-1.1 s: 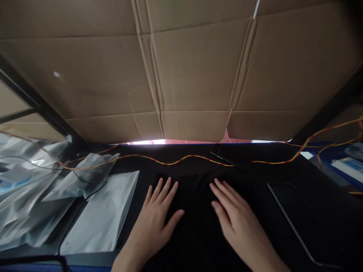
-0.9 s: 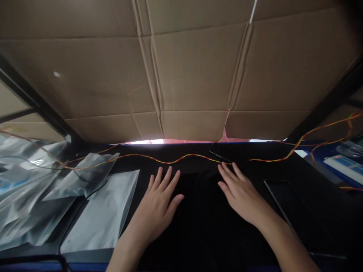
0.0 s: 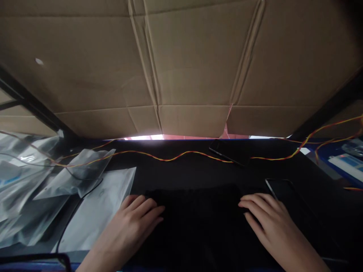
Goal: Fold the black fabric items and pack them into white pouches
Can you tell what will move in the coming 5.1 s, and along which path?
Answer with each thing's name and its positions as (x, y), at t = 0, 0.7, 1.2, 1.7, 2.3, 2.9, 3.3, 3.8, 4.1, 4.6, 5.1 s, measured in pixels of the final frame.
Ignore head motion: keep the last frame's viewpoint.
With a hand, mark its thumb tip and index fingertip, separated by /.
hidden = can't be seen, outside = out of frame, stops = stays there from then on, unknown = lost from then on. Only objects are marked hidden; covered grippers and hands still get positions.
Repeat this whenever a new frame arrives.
black fabric item: (200, 223) (201, 227) (201, 224) (208, 222) (187, 222) (187, 221) (192, 222) (192, 214) (196, 214) (199, 214) (209, 219)
left hand: (156, 215)/(165, 212) (147, 233)/(165, 215) (185, 229)/(192, 202) (170, 227)/(179, 201) (167, 231)/(178, 205) (170, 236)/(180, 209) (177, 241)/(178, 203) (172, 237)/(173, 202) (193, 222)/(191, 192) (200, 220)/(208, 191) (122, 204)/(110, 189)
right hand: (250, 213)/(239, 208) (226, 228)/(220, 207) (194, 229)/(191, 201) (253, 222)/(272, 207) (201, 231)/(197, 219) (200, 217)/(194, 193) (220, 209)/(224, 211) (190, 236)/(180, 218) (200, 223)/(199, 194) (193, 222)/(197, 189) (212, 235)/(208, 204)

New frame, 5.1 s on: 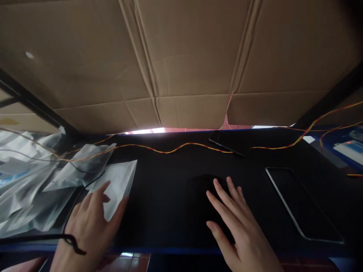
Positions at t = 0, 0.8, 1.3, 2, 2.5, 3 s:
black fabric item: (207, 206) (209, 207) (244, 226) (206, 209) (200, 206) (194, 205)
frosted white pouch with logo: (108, 198) (164, 199) (173, 201) (175, 210) (171, 210) (171, 209)
left hand: (124, 194)/(112, 180) (153, 206)/(162, 197) (177, 214)/(186, 205) (180, 215)/(186, 189) (186, 227)/(186, 187) (189, 250)/(192, 192)
right hand: (209, 220)/(206, 192) (192, 242)/(185, 205) (245, 240)/(232, 207) (181, 226)/(175, 216) (174, 229)/(158, 203) (163, 242)/(173, 246)

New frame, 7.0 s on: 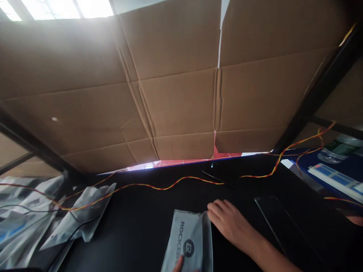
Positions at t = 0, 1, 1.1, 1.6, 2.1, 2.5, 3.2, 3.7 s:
frosted white pouch with logo: (187, 247) (112, 231) (112, 231) (112, 231) (112, 231) (168, 228) (180, 238) (176, 239)
right hand: (212, 216)/(207, 222) (217, 237)/(209, 220) (213, 238)/(205, 218) (205, 239)/(202, 216) (204, 239)/(202, 215) (206, 239)/(203, 214) (200, 206)/(198, 214) (197, 226)/(195, 234)

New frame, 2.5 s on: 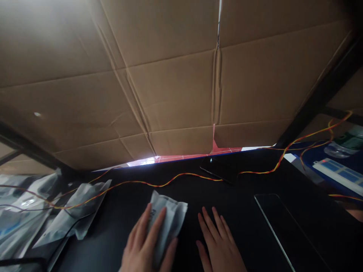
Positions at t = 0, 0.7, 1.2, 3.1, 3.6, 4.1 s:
frosted white pouch with logo: (161, 230) (174, 240) (169, 240) (161, 233) (177, 236) (173, 244)
left hand: (162, 241)/(161, 213) (182, 228)/(189, 207) (176, 220)/(184, 200) (172, 200)/(171, 186) (171, 244)/(180, 218) outside/(177, 227)
right hand: (201, 237)/(199, 214) (197, 204)/(194, 212) (193, 225)/(191, 233) unknown

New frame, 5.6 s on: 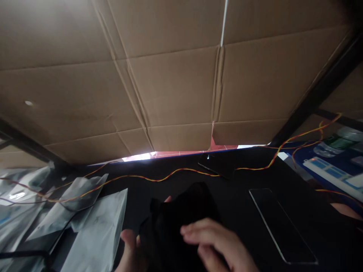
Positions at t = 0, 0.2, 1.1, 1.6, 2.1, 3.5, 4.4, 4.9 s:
black fabric item: (180, 227) (184, 226) (192, 228) (194, 228) (197, 228) (190, 227) (192, 228) (198, 238)
left hand: (131, 226)/(170, 202) (157, 221)/(165, 199) (165, 221)/(173, 212) (171, 227)/(173, 208) (178, 236)/(171, 197) (171, 234)/(171, 200) (150, 202)/(158, 201) (155, 268)/(166, 245)
right hand: (191, 247)/(173, 246) (204, 220)/(196, 205) (218, 210)/(214, 199) (227, 224)/(212, 208) (224, 218)/(221, 196) (210, 222)/(205, 195) (233, 193)/(226, 190) (238, 242)/(228, 222)

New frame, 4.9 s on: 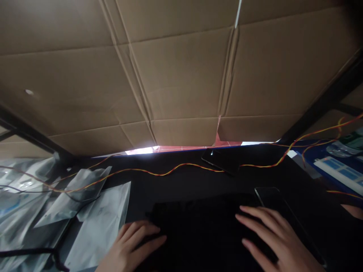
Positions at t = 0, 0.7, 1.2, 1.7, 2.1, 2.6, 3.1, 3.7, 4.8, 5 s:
black fabric item: (201, 234) (196, 236) (207, 234) (211, 231) (191, 232) (194, 230) (196, 231) (183, 228) stops
frosted white pouch with logo: (101, 227) (101, 227) (101, 227) (101, 227) (101, 227) (101, 227) (101, 227) (101, 227) (124, 225) (128, 225)
left hand: (158, 261)/(168, 240) (154, 230)/(165, 213) (190, 238)/(205, 227) (198, 228)/(203, 223) (169, 225)/(175, 218) (159, 225)/(168, 213) (153, 227)/(162, 211) (159, 229)/(164, 207) unknown
right hand: (243, 240)/(233, 220) (222, 235)/(218, 223) (251, 220)/(260, 208) (252, 209)/(259, 203) (217, 225)/(204, 209) (227, 220)/(223, 204) (230, 208)/(233, 209) (202, 226)/(184, 225) (218, 236)/(198, 231) (206, 235)/(187, 233)

